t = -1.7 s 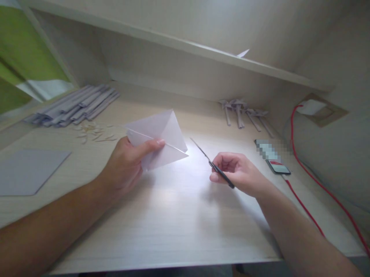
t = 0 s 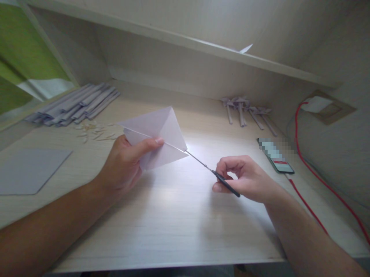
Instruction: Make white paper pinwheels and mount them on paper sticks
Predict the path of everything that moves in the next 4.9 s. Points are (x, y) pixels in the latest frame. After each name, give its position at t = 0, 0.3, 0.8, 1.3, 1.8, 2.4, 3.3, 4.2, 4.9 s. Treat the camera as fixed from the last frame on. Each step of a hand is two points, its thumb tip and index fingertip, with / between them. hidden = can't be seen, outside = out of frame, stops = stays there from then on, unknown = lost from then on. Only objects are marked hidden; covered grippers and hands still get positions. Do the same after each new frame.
white paper square with diagonal slits: (156, 138) (156, 138) (175, 157) (184, 190) (182, 166) (180, 166) (178, 164) stops
black-handled scissors: (214, 172) (212, 171) (207, 174) (209, 186) stops
left hand: (167, 141)/(164, 131) (166, 137)/(162, 130) (181, 160)/(180, 158) (185, 193)/(182, 194) (183, 161)/(181, 160) (191, 169)/(184, 168) (187, 168)/(181, 165) (189, 169)/(181, 169) (189, 166)/(178, 169)
right hand: (209, 190)/(222, 186) (208, 190)/(221, 186) (212, 179)/(215, 181) (204, 167)/(204, 172) (200, 174)/(205, 181) (197, 177)/(202, 184) (203, 183)/(199, 185) (204, 178)/(202, 178) (204, 177)/(205, 174)

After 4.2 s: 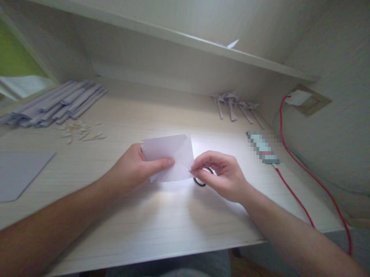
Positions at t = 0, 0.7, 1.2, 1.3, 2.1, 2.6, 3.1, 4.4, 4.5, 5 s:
white paper square with diagonal slits: (168, 158) (169, 158) (169, 159) (168, 158) (159, 146) (153, 142) (146, 137) stops
black-handled scissors: (199, 177) (199, 177) (199, 177) (199, 177) (202, 165) (203, 155) (203, 163) stops
left hand: (179, 163)/(171, 164) (178, 160)/(169, 164) (179, 160)/(169, 167) (178, 159)/(169, 165) (169, 145)/(168, 146) (162, 139)/(161, 135) (154, 132)/(154, 130) (158, 136)/(154, 129) stops
right hand: (194, 171)/(192, 171) (194, 170)/(195, 167) (193, 168)/(197, 165) (194, 168)/(196, 165) (209, 173)/(212, 175) (196, 167)/(205, 169) (197, 184)/(207, 174) (197, 183)/(210, 175) stops

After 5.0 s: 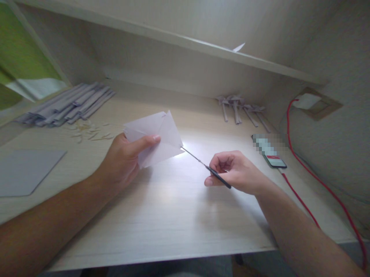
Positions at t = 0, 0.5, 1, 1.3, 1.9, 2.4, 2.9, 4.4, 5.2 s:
white paper square with diagonal slits: (156, 139) (156, 139) (155, 139) (154, 138) (168, 153) (169, 156) (171, 158) (185, 157) (188, 153)
left hand: (163, 136)/(160, 129) (164, 137)/(161, 129) (163, 137)/(161, 129) (163, 135)/(160, 128) (174, 153)/(171, 151) (172, 150)/(175, 155) (175, 156)/(176, 161) (194, 148)/(187, 149) (187, 143)/(183, 148)
right hand: (202, 186)/(217, 178) (203, 185)/(216, 177) (202, 185)/(217, 177) (202, 179)/(216, 171) (204, 158)/(201, 151) (188, 171)/(186, 170) (196, 145)/(197, 140) (197, 144)/(198, 140) (207, 138)/(205, 136)

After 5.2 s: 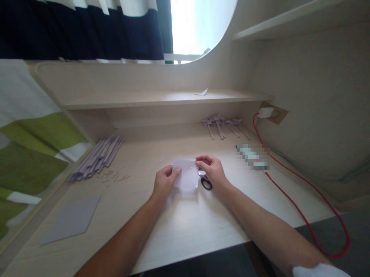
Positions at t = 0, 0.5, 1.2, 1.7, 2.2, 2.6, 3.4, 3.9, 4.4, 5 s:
white paper square with diagonal slits: (186, 175) (192, 183) (191, 185) (193, 176) (186, 179) (188, 177) (188, 178) (188, 180) (187, 180) (186, 177)
left hand: (183, 169)/(182, 172) (188, 173)/(188, 177) (188, 173)/(190, 174) (186, 172)/(185, 174) (181, 168)/(179, 168) (182, 170)/(177, 165) (182, 170)/(179, 166) (181, 169)/(177, 168) (179, 169)/(175, 164) (184, 170)/(183, 172)
right hand: (196, 162)/(196, 160) (190, 168)/(185, 164) (189, 169)/(184, 167) (195, 160)/(193, 160) (191, 169)/(190, 166) (189, 169)/(190, 170) (190, 170)/(189, 171) (190, 172)/(188, 173) (189, 173)/(188, 173) (188, 170)/(188, 171)

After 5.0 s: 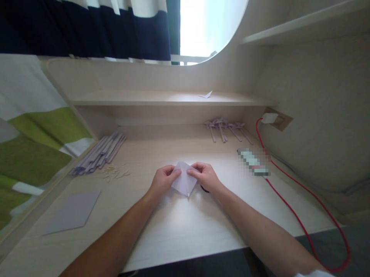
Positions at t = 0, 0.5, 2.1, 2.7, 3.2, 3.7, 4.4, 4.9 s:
white paper square with diagonal slits: (185, 178) (168, 171) (112, 211) (108, 213) (108, 212) (109, 212) (108, 212) (111, 210)
short wooden toothpick: hidden hidden hidden hidden hidden hidden (110, 168) (134, 153)
left hand: (184, 171)/(182, 173) (163, 165)/(164, 165) (104, 205)/(110, 204) (101, 204)/(108, 203) (100, 205)/(107, 204) (100, 205)/(107, 205) (100, 205)/(107, 205) (104, 202)/(109, 201)
right hand: (188, 172)/(188, 173) (182, 159)/(183, 161) (106, 167)/(109, 162) (101, 170)/(104, 164) (101, 171)/(103, 165) (101, 177)/(103, 172) (106, 173)/(108, 168) (111, 168)/(115, 164)

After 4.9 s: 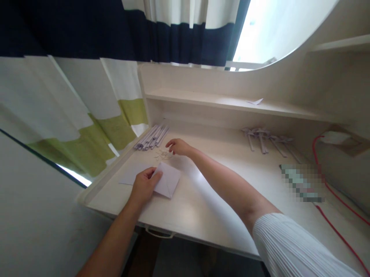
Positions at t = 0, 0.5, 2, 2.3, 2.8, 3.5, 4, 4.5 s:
white paper square with diagonal slits: (166, 179) (221, 145) (272, 146) (274, 147) (276, 149) (279, 152) (278, 155) (272, 154)
short wooden toothpick: (189, 141) (250, 123) (285, 125) (286, 125) (284, 125) (285, 127) (282, 132) (275, 132)
left hand: (164, 172)/(163, 172) (221, 133)/(216, 134) (268, 128)/(265, 129) (270, 128)/(267, 129) (271, 127)/(264, 130) (276, 128)/(266, 130) (281, 132)/(271, 135) (276, 130)/(269, 133)
right hand: (164, 149)/(165, 147) (250, 122)/(253, 122) (284, 128)/(289, 127) (288, 125)/(292, 127) (286, 126)/(293, 128) (289, 125)/(293, 127) (289, 131)/(288, 130) (280, 133)/(278, 132)

